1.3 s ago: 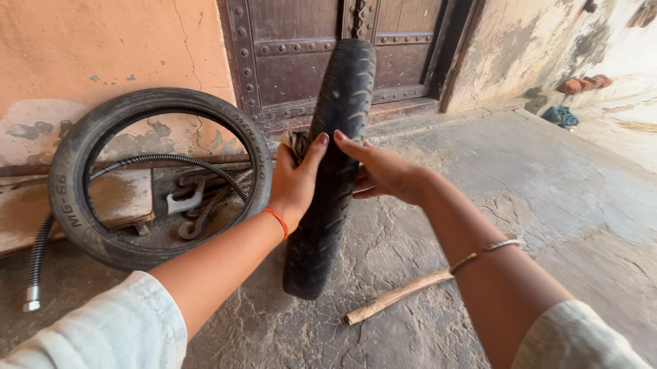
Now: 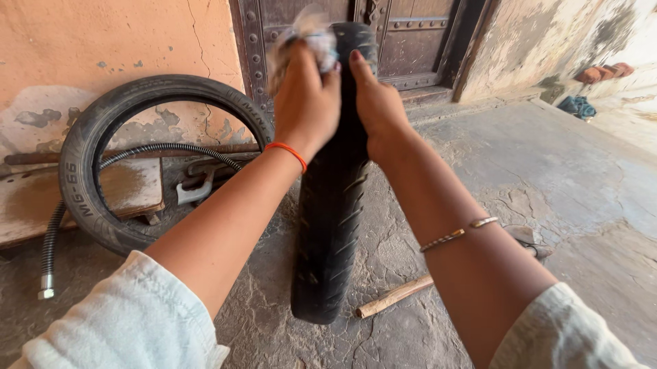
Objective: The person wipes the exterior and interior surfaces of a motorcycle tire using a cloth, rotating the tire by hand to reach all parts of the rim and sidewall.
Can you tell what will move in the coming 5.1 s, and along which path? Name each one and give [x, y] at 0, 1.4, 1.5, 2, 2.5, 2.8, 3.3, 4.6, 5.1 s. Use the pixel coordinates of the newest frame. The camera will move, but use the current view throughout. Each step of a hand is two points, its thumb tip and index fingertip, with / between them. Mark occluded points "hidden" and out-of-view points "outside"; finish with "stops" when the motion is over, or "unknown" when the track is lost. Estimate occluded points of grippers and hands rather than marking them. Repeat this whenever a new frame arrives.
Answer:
black motorcycle tire: [334, 179] [335, 185] [342, 185] [338, 188] [328, 180] [330, 180] [339, 179] [335, 182] [330, 165]
patterned cloth rag: [306, 43] [350, 63] [359, 72] [365, 101] [352, 73] [346, 80] [375, 158] [337, 128] [324, 90]
left hand: [332, 67]/[311, 58] [352, 100]/[347, 71] [366, 120]/[356, 89] [375, 138]/[366, 117] [345, 95]/[336, 57] [351, 105]/[345, 77] [362, 175]/[365, 138] [333, 130]/[306, 110] [316, 94]/[301, 83]
right hand: [359, 56]/[343, 90] [363, 74]/[348, 87] [375, 75]/[360, 84] [396, 60]/[377, 88] [359, 73]/[342, 88] [362, 70]/[345, 77] [364, 60]/[353, 84] [372, 80]/[354, 101] [338, 159]/[361, 110]

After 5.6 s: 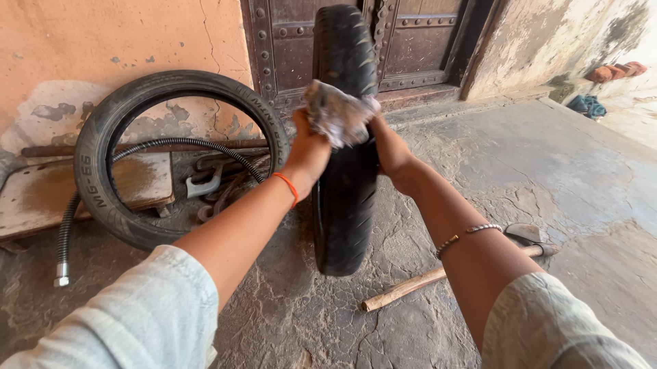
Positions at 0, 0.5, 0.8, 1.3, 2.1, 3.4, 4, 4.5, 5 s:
black motorcycle tire: [346, 149] [350, 152] [343, 152] [351, 158] [345, 168] [344, 169] [363, 170] [349, 164] [337, 169]
patterned cloth rag: [339, 113] [347, 120] [333, 112] [340, 79] [364, 77] [376, 86] [407, 123] [359, 55] [346, 75]
left hand: [337, 119]/[317, 108] [348, 123]/[331, 118] [330, 118]/[307, 113] [334, 89]/[305, 91] [357, 94]/[347, 56] [368, 92]/[391, 62] [393, 139]/[408, 109] [355, 72]/[361, 48] [355, 88]/[346, 63]
right hand: [370, 105]/[359, 129] [377, 104]/[362, 112] [365, 110]/[345, 123] [368, 76]/[343, 97] [374, 61]/[346, 67] [358, 85]/[346, 88] [403, 61]/[375, 78] [371, 73]/[349, 91] [352, 80]/[332, 90]

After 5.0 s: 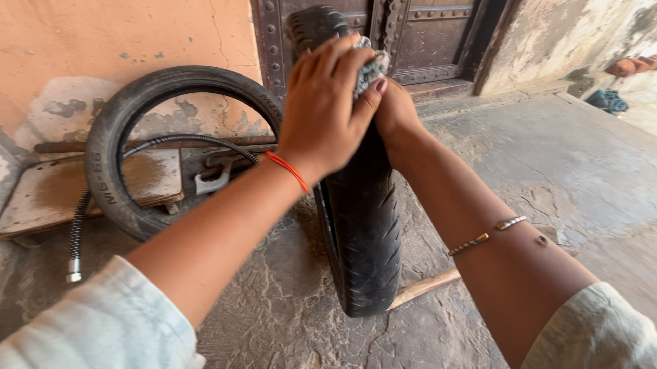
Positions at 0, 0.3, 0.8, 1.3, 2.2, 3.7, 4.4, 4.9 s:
black motorcycle tire: [354, 169] [359, 168] [361, 159] [356, 149] [374, 160] [373, 170] [372, 175] [375, 170]
patterned cloth rag: [370, 70] [366, 90] [354, 88] [323, 92] [339, 90] [390, 64] [393, 104] [342, 105]
left hand: [379, 84]/[369, 57] [378, 113]/[367, 77] [369, 108]/[332, 74] [351, 105]/[327, 91] [371, 83]/[338, 103] [381, 77]/[385, 44] [392, 132]/[393, 92] [349, 113]/[342, 97]
right hand: [372, 75]/[350, 86] [384, 51]/[361, 75] [392, 92]/[373, 109] [365, 122]/[377, 120] [392, 72]/[383, 102] [404, 79]/[364, 95] [401, 84]/[368, 97] [376, 75]/[403, 57]

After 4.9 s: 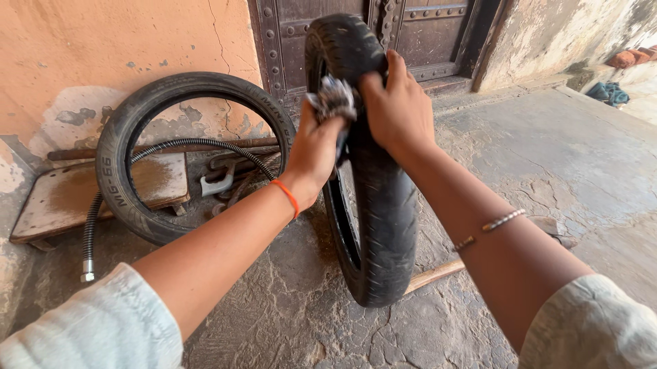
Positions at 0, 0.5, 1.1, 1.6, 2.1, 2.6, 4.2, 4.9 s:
black motorcycle tire: [368, 164] [396, 172] [438, 180] [429, 183] [430, 186] [447, 189] outside outside
patterned cloth rag: [334, 103] [329, 146] [296, 194] [306, 190] [293, 221] [302, 208] [558, 206] [589, 218]
left hand: [340, 110]/[334, 96] [310, 128]/[321, 121] [310, 158]/[270, 142] [320, 167]/[283, 153] [307, 198]/[296, 192] [316, 180]/[294, 180] [588, 184]/[565, 159] [628, 191]/[623, 156]
right hand: [364, 74]/[391, 56] [402, 140]/[455, 84] [529, 179]/[545, 118] [568, 218]/[567, 149] [597, 232]/[589, 153] [597, 228]/[630, 168] outside outside

